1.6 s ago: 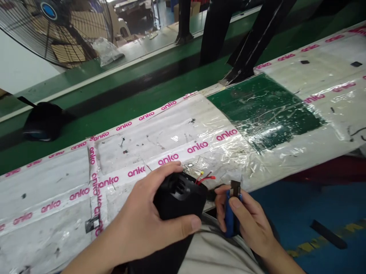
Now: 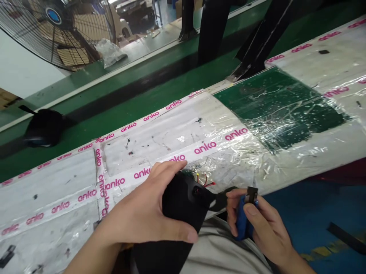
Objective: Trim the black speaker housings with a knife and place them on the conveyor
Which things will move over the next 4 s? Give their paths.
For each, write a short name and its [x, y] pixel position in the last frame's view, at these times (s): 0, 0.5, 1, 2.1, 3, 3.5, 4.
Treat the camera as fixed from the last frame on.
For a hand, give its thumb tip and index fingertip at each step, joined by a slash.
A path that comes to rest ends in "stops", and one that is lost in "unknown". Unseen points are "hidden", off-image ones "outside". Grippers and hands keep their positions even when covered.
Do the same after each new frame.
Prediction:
black speaker housing: [176, 219] [181, 221] [178, 199] [171, 215] [173, 210] [176, 217] [173, 218]
blue utility knife: [245, 215] [244, 216] [243, 217] [223, 216] [220, 216] [222, 205] hidden
left hand: [192, 233]/[185, 163] [195, 247]/[183, 169] [189, 209]/[175, 164] [195, 237]/[187, 189] [189, 229]/[190, 185] [201, 223]/[193, 190] [195, 221]/[186, 177]
right hand: [245, 198]/[229, 196] [244, 199]/[228, 196] [244, 200]/[229, 197] [234, 221]/[211, 197] [240, 232]/[214, 202] [234, 234]/[232, 204] unknown

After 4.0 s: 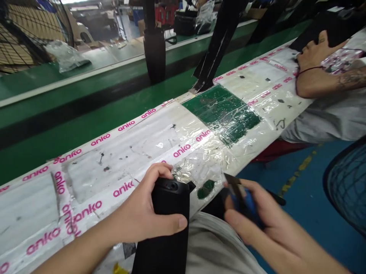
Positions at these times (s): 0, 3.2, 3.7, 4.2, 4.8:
black speaker housing: [166, 228] hidden hidden [134, 263] [107, 252]

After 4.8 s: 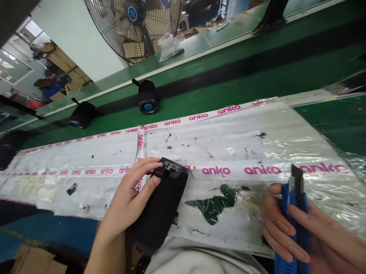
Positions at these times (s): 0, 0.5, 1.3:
black speaker housing: [160, 204] [160, 193] [193, 201]
blue utility knife: [293, 225] [290, 221] [299, 233]
left hand: [157, 173]/[163, 165] [172, 211]/[152, 161] [172, 200]/[196, 172]
right hand: [283, 206]/[267, 192] [279, 204]/[266, 193] [288, 197]/[270, 191]

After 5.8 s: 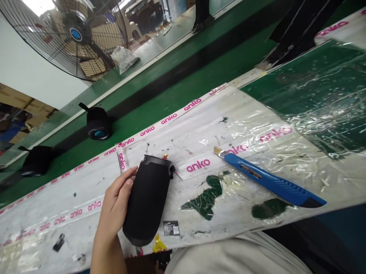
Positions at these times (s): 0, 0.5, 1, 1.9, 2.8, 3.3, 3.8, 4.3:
black speaker housing: [148, 199] [149, 208] [203, 216] [208, 220] [210, 220] [215, 223] stops
blue utility knife: [272, 181] hidden hidden [246, 222] [246, 225] [243, 220] [247, 223] [242, 219]
left hand: [131, 176]/[137, 170] [165, 201]/[149, 159] [206, 234]/[184, 171] [212, 237]/[204, 176] [214, 238]/[203, 171] [215, 237]/[204, 175] [214, 234]/[202, 174] [214, 234]/[203, 175]

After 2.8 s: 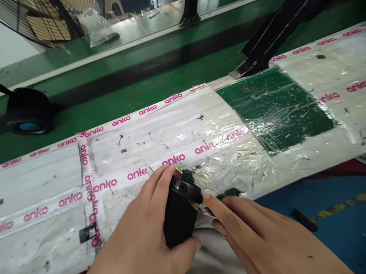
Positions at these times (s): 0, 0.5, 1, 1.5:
right hand: [232, 225]/[202, 199] [231, 219]/[206, 197] [221, 212]/[205, 198] [221, 213]/[204, 197]

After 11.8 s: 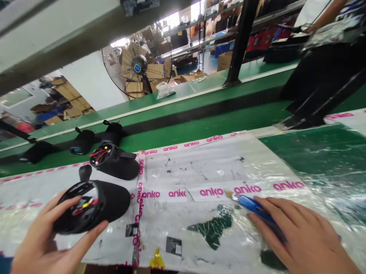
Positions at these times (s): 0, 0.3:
blue utility knife: [260, 213] [270, 215]
black speaker housing: [91, 205] [177, 233]
left hand: [97, 218]/[78, 197] [155, 217]/[162, 181]

